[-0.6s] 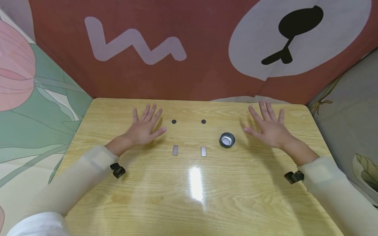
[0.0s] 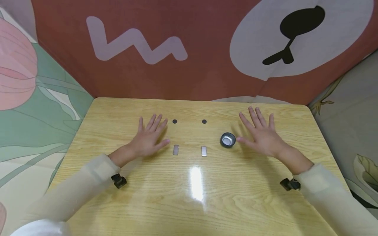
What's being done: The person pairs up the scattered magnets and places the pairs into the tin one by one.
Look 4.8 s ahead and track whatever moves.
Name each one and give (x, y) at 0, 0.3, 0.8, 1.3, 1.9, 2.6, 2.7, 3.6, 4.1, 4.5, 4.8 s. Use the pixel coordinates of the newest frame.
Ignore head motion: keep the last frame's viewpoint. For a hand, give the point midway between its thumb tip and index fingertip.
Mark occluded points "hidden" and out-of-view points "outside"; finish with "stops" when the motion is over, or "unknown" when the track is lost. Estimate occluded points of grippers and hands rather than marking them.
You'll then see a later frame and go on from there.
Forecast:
left hand: (169, 129) (170, 133) (171, 139) (172, 142) (175, 145) (177, 147) (177, 148) (176, 151) (177, 150) (180, 150) (181, 150)
right hand: (241, 125) (236, 131) (225, 141) (218, 146) (212, 150) (208, 153) (208, 152) (207, 153) (207, 152) stops

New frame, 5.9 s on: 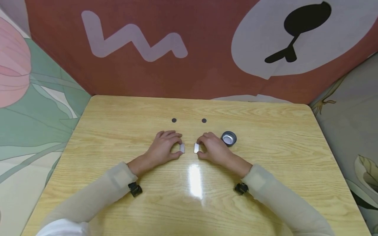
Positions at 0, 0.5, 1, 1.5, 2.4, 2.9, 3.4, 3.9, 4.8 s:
right hand: (199, 149) (198, 148) (197, 148) (194, 147) (193, 147) (194, 147) (194, 147) (194, 146) (208, 137)

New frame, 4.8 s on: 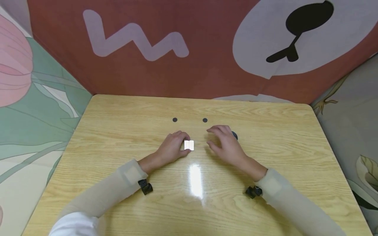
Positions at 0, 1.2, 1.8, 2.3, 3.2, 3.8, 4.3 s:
rectangular silver magnet: (187, 145) (187, 141) (188, 141) (192, 141) (197, 140) (203, 135) (210, 131)
rectangular silver magnet: (191, 145) (191, 143) (192, 141) (196, 141) (201, 140) (208, 135) (215, 132)
left hand: (192, 146) (191, 141) (192, 139) (196, 139) (202, 138) (208, 133) (215, 130)
right hand: (209, 137) (231, 134) (233, 135) stops

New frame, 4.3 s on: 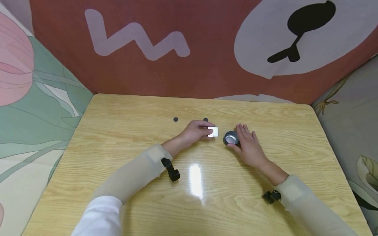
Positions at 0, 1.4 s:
rectangular silver magnet: (210, 131) (227, 136)
rectangular silver magnet: (216, 132) (231, 137)
left hand: (216, 130) (232, 134)

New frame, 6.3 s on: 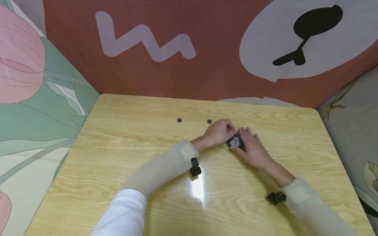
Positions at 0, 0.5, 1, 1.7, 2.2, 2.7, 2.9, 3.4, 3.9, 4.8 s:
left hand: (237, 130) (232, 128) (226, 128) (215, 126) (205, 122) (193, 119) (189, 118) (183, 116) stops

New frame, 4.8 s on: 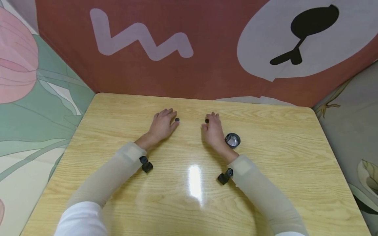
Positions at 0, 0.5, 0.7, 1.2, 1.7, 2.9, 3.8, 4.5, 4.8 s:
round black magnet: (177, 119) (177, 119) (177, 120) (177, 120) (177, 120) (180, 120) (184, 121) stops
round black magnet: (207, 121) (207, 120) (207, 121) (206, 122) (205, 122) (203, 122) (197, 122) (192, 122) (190, 122)
left hand: (179, 117) (179, 120) (179, 120) (179, 121) (179, 121) (182, 121) (186, 122) stops
right hand: (207, 120) (208, 122) (209, 122) (209, 123) (208, 123) (206, 123) (199, 123) (193, 122) (192, 122)

